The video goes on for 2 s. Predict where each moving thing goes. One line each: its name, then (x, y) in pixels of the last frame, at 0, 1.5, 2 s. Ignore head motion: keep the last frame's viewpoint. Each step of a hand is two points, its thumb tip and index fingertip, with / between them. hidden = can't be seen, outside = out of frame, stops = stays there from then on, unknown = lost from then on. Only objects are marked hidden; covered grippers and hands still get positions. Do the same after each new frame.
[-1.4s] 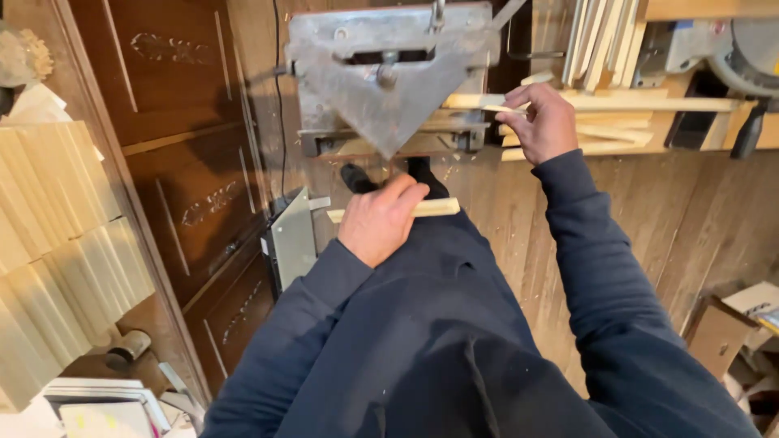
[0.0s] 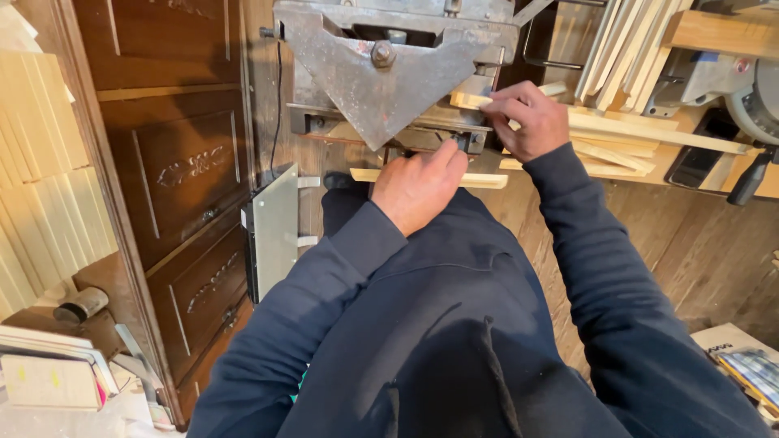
long wooden strip: (600, 124) (574, 209) (581, 199)
left hand: (449, 172)/(447, 170) (445, 173)/(456, 147) (438, 161)/(445, 142)
right hand: (492, 115)/(487, 108) (477, 186)/(469, 155) (491, 177)/(467, 149)

